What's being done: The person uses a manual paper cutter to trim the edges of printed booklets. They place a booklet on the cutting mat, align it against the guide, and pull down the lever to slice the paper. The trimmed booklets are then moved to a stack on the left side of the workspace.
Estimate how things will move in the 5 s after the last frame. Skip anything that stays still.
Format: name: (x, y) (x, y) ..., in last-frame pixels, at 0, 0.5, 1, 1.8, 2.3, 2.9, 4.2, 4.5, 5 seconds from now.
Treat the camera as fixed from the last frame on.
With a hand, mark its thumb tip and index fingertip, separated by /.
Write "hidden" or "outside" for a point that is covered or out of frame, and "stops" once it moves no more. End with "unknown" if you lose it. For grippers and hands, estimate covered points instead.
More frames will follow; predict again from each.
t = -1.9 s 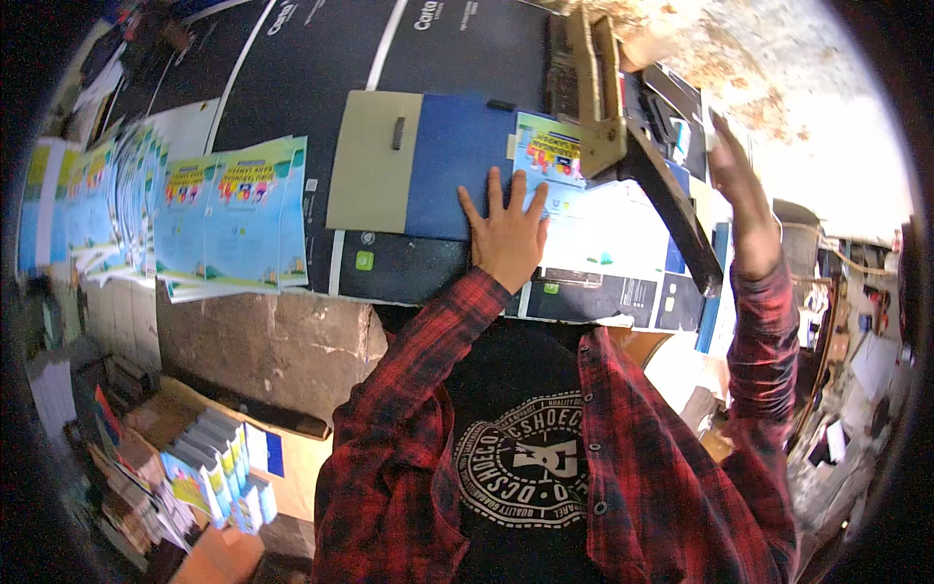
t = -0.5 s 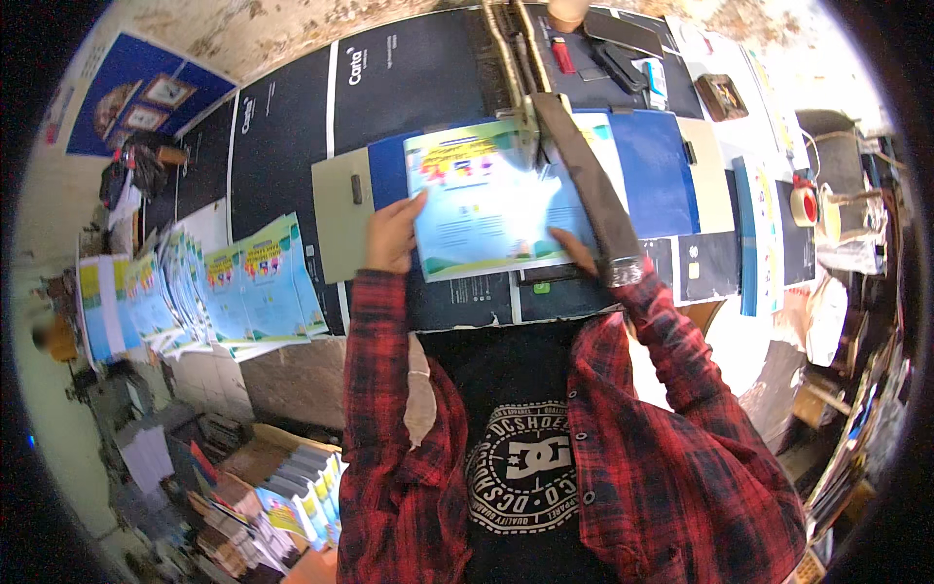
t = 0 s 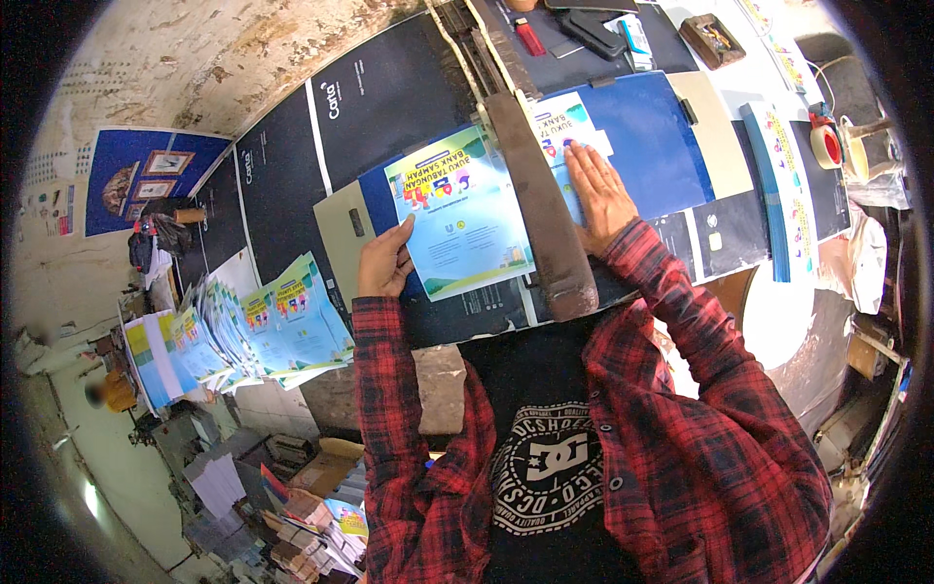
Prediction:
stapler's long dark lever handle: (539, 204) (539, 204) (546, 195) (592, 165) (592, 165) (530, 190) (543, 205) stops
light blue printed booklet: (496, 194) (515, 196) (514, 195) (528, 185) (474, 205) (481, 201) (349, 257) (285, 299) (276, 312)
left hand: (408, 218)/(415, 221) (531, 231)/(485, 193) (532, 228)/(489, 192) (532, 225)/(488, 189) (487, 238)/(446, 205) (484, 243)/(445, 210) (268, 305)/(271, 297) (223, 322)/(217, 326) (311, 344)/(296, 301)
right hand: (552, 216)/(571, 149) (605, 168)/(598, 128) (519, 250)/(532, 160) (649, 144)/(648, 130) (600, 149)/(600, 142) (528, 244)/(533, 159) (647, 237)/(654, 198) (771, 173)/(798, 163) (766, 194)/(809, 174)

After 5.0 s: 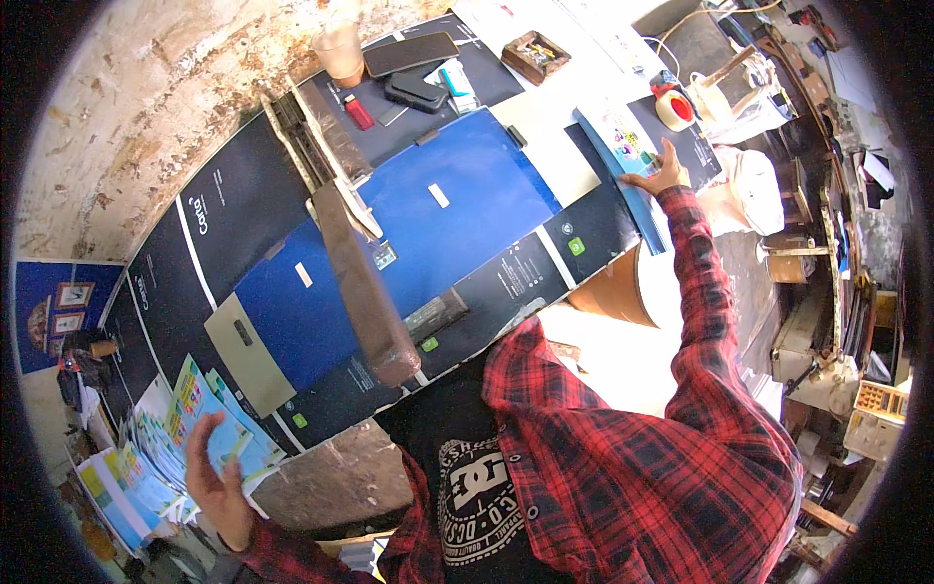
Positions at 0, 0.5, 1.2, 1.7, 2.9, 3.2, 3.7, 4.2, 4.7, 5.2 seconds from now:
stapler's long dark lever handle: (363, 285) (363, 285) (363, 285) (363, 285) (363, 285) (363, 285) (375, 271) (392, 247) stops
light blue printed booklet: (630, 164) (633, 165) (502, 281) (428, 231) (436, 222) (409, 244) (398, 253) (415, 241) (414, 238) (358, 280)
left hand: (231, 452)/(208, 416) (454, 477)/(450, 419) (464, 330)/(456, 316) (332, 290)/(339, 280) (398, 295)/(363, 269) (412, 284)/(371, 259) (418, 277)/(381, 251) (416, 279)/(384, 247) (400, 283)/(376, 253) (381, 294)/(356, 268)
right hand: (624, 179)/(665, 142) (630, 189)/(663, 162) (487, 244)/(496, 222) (424, 240)/(432, 190) (435, 221)/(453, 159) (431, 197)/(447, 131) (376, 312)/(369, 224) (378, 250)/(372, 185) (499, 186)/(519, 128) (444, 148)/(428, 91)

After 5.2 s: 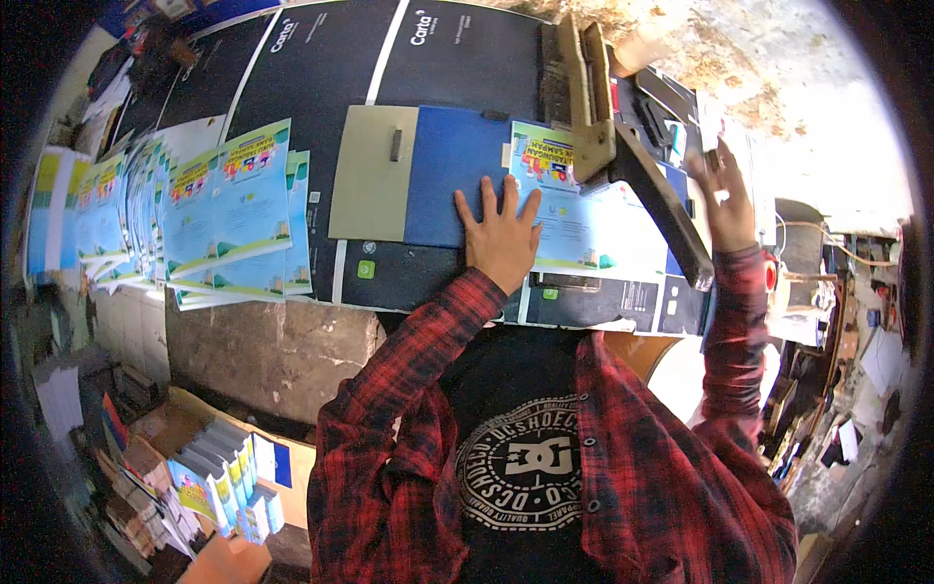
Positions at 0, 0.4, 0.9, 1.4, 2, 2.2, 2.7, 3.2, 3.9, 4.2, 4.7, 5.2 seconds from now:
stapler's long dark lever handle: (667, 206) (618, 204) (656, 202) (662, 210) (662, 210) (662, 210) (662, 210) (612, 206) (665, 202) (665, 202) (650, 201) (627, 206)
light blue printed booklet: (595, 201) (600, 202) (591, 203) (583, 215) (519, 205) (519, 201) (537, 201) (542, 202) (537, 196) (502, 191) stops
left hand: (535, 227)/(534, 190) (540, 230)/(540, 194) (534, 223)/(521, 187) (522, 191)/(520, 193) (434, 176)/(434, 182) (461, 182)/(434, 159) (551, 237)/(526, 187) (550, 241)/(531, 192) (546, 234)/(522, 185) (512, 229)/(487, 181) (506, 228)/(482, 181) (463, 215)/(430, 170)
right hand: (683, 178)/(706, 142) (567, 242)/(628, 182) (677, 163)/(642, 149) (616, 249)/(647, 213) (570, 237)/(601, 191) (576, 237)/(605, 191) (667, 175)/(670, 144) (559, 240)/(617, 182) (635, 220)/(630, 208) (618, 199)/(613, 193) (624, 208)/(647, 151) (594, 230)/(636, 168)

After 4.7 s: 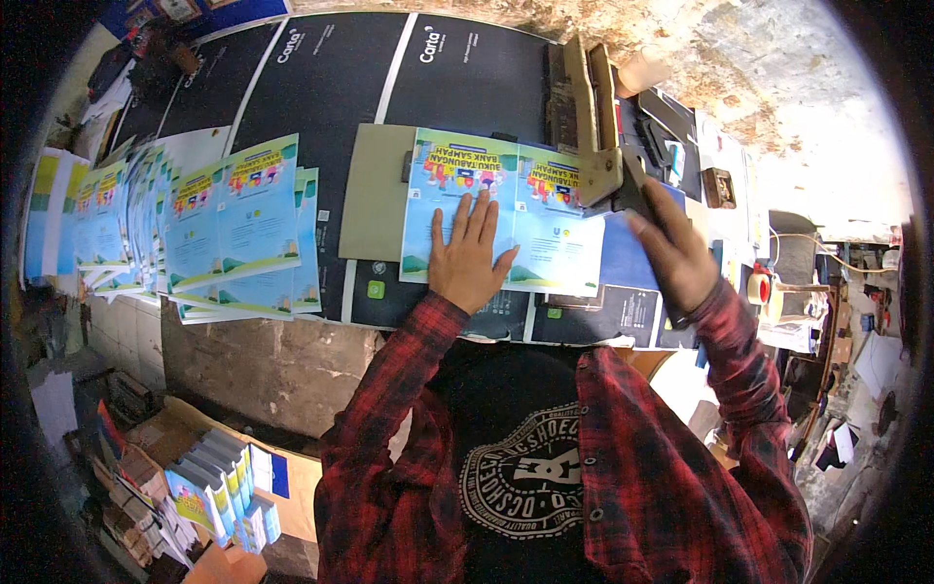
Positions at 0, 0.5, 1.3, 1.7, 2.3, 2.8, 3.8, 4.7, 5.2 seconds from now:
stapler's long dark lever handle: (657, 234) (636, 237) (671, 244) stops
light blue printed booklet: (508, 213) (509, 213) (305, 220) (211, 217) (229, 209) stops
light blue printed booklet: (728, 310) (728, 310) (728, 310) (713, 294) (708, 307) (689, 316) (651, 307) (619, 239) (631, 244)
left hand: (515, 250)/(493, 203) (473, 236)/(443, 191) (220, 223)/(217, 207) (140, 202)/(138, 195) (560, 393)/(587, 345) (665, 326)/(668, 267) (617, 305)/(616, 299) (524, 220)/(524, 210) (520, 208)/(522, 214)
right hand: (631, 237)/(655, 182) (602, 257)/(643, 199) (624, 307)/(646, 272) (711, 302)/(733, 313) (705, 311)/(724, 323) (705, 324)/(701, 324) (701, 296)/(706, 296) (621, 241)/(645, 219) (619, 235)/(643, 214)

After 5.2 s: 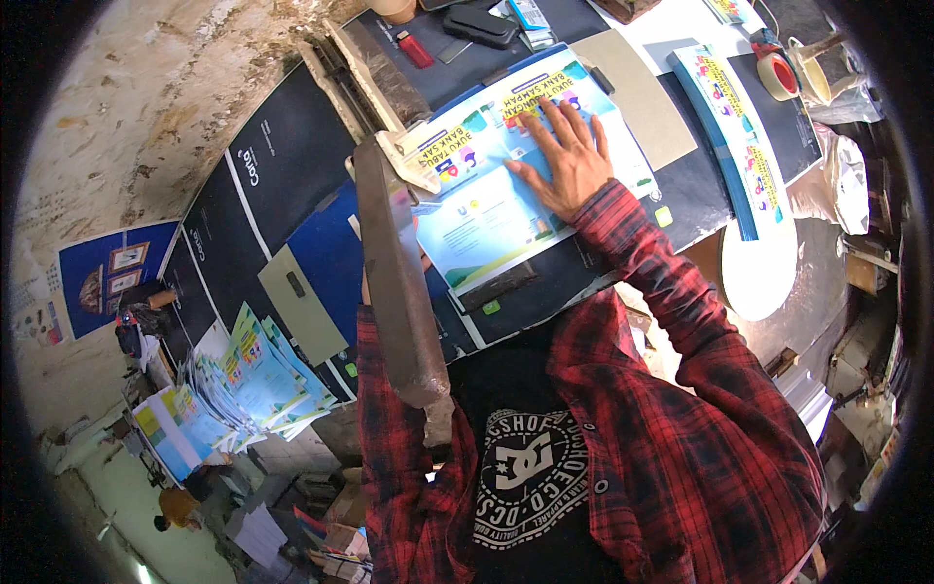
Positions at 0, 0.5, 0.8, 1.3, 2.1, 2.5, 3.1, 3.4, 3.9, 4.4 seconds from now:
stapler's long dark lever handle: (397, 274) (397, 274) (397, 274) (397, 274) (397, 274) (397, 274) (410, 262) (408, 246) (391, 275) (391, 275)
light blue printed booklet: (518, 175) (516, 171) (515, 169) (508, 178) (469, 195) (443, 217) (427, 227) (440, 225) (509, 156) (457, 195)
left hand: (402, 226)/(415, 223) (383, 239)/(398, 237) (402, 224)/(415, 224) (405, 237)/(408, 234) (460, 251)/(420, 222) (476, 238)/(430, 210) (472, 235)/(428, 206) (475, 236)/(427, 207) (472, 233)/(445, 199) (439, 253)/(414, 222)
right hand: (508, 168)/(522, 116) (492, 175)/(506, 113) (489, 173)/(511, 103) (490, 170)/(506, 101) (486, 172)/(478, 116) (449, 85)/(440, 24) (438, 273)/(408, 200) (416, 186)/(414, 127) (606, 99)/(614, 50) (552, 114)/(565, 64)

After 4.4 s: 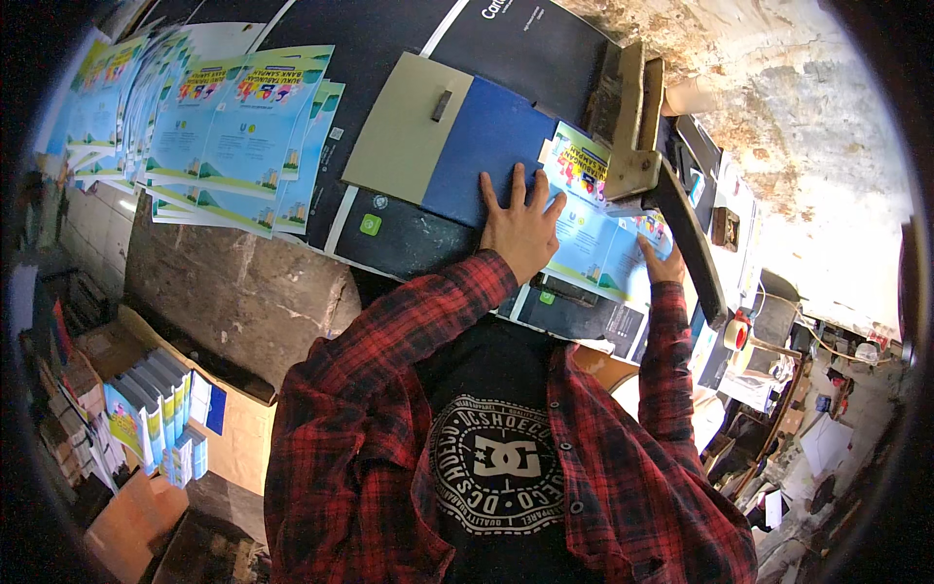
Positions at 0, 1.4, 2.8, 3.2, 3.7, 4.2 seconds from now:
stapler's long dark lever handle: (693, 241) (693, 241) (693, 241) (693, 241) (693, 241) (641, 236)
light blue printed booklet: (609, 219) (599, 229) (542, 197) (549, 197) (560, 204) (561, 208)
left hand: (551, 228)/(560, 195) (562, 180)/(543, 170) (459, 136)/(454, 142) (487, 143)/(473, 120) (554, 249)/(558, 197) (563, 249)/(565, 199)
right hand: (646, 236)/(673, 224) (620, 271)/(647, 258) (553, 247)/(604, 217) (563, 247)/(612, 219) (617, 251)/(635, 219) (580, 262)/(635, 214)

